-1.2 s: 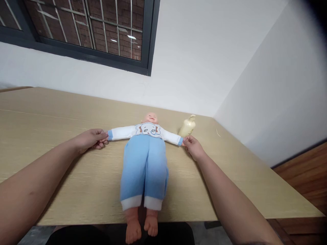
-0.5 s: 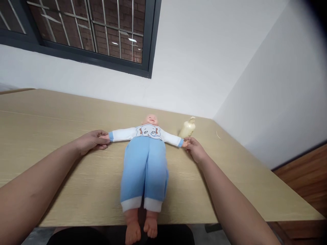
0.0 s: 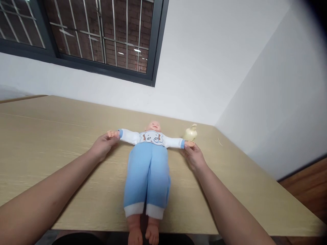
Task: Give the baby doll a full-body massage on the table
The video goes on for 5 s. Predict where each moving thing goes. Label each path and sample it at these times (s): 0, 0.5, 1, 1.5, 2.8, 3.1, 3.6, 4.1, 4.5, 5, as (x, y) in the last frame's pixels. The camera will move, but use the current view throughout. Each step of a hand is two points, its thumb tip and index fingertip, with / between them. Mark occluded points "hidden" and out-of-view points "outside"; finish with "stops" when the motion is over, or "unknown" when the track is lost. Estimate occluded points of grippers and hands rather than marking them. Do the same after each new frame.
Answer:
left hand: (124, 135)/(122, 136) (151, 152)/(150, 133) (125, 133)/(122, 132) (140, 141)/(137, 129) (144, 144)/(140, 130) (148, 150)/(148, 135) unknown
right hand: (185, 144)/(184, 142) (155, 151)/(155, 138) (181, 140)/(183, 137) (168, 143)/(172, 135) (166, 145)/(172, 134) (154, 154)/(157, 139) (181, 140)/(182, 136) (176, 141)/(179, 135) (158, 152)/(157, 141) (170, 142)/(176, 134)

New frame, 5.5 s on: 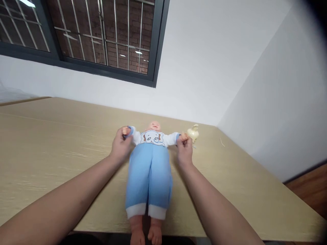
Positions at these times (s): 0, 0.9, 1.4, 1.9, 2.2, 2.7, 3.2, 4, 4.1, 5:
right hand: (178, 140)/(181, 135) (158, 154)/(158, 141) (182, 140)/(184, 138) (160, 151)/(162, 139) (156, 156)/(158, 142) (171, 141)/(175, 135) (176, 141)/(179, 135) (159, 155)/(157, 143) (159, 155)/(157, 143) (184, 140)/(185, 139)

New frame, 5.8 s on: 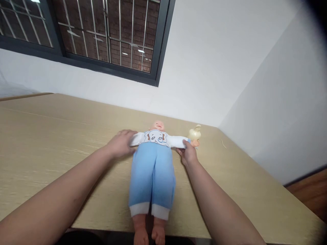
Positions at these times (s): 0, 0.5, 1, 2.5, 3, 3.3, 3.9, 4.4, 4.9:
baby doll in white top and blue pants: (154, 163) (165, 163) (165, 161) (163, 158) stops
left hand: (138, 149)/(138, 134) (153, 186)/(174, 173) (155, 159)/(163, 145) (152, 159)/(160, 143) (156, 159)/(161, 151) (147, 168)/(160, 153) (151, 161)/(160, 146) (156, 157)/(159, 148) (150, 171)/(162, 151)
right hand: (183, 141)/(184, 139) (185, 141)/(186, 140) (183, 141)/(189, 135) (181, 140)/(189, 132) (163, 152)/(164, 138) (187, 138)/(189, 136) (184, 139)/(190, 133) (162, 151)/(163, 137) (190, 138)/(188, 136)

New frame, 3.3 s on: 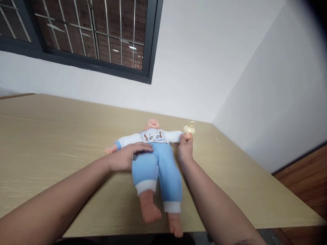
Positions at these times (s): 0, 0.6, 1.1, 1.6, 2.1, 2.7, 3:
left hand: (142, 168)/(154, 152) (145, 160)/(154, 144) (150, 156)/(153, 147) (145, 170)/(156, 149) (145, 161)/(155, 145) (147, 157)/(152, 149) (142, 169)/(154, 155)
right hand: (181, 135)/(183, 133) (178, 135)/(184, 129) (157, 149)/(157, 135) (184, 134)/(182, 133) unknown

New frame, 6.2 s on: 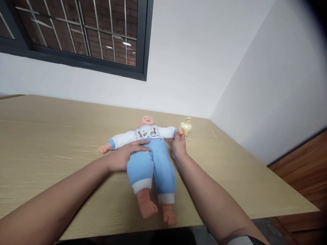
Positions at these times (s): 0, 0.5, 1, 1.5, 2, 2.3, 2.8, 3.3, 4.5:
baby doll in white top and blue pants: (151, 152) (151, 151) (150, 152) (151, 151) (142, 152) (136, 151) (135, 149) (137, 149) (141, 147)
left hand: (141, 165)/(151, 152) (143, 161)/(149, 150) (145, 153)/(150, 146) (142, 163)/(149, 154) (130, 155)/(138, 148) (127, 151)/(133, 146) (118, 156)/(131, 142) (128, 136)/(123, 142) (137, 128)/(130, 121)
right hand: (177, 131)/(176, 129) (173, 132)/(176, 126) (151, 147)/(149, 132) (177, 134)/(179, 131) (156, 157)/(155, 143) (146, 171)/(138, 148) (142, 165)/(135, 153) (140, 172)/(133, 163) (145, 155)/(143, 144)

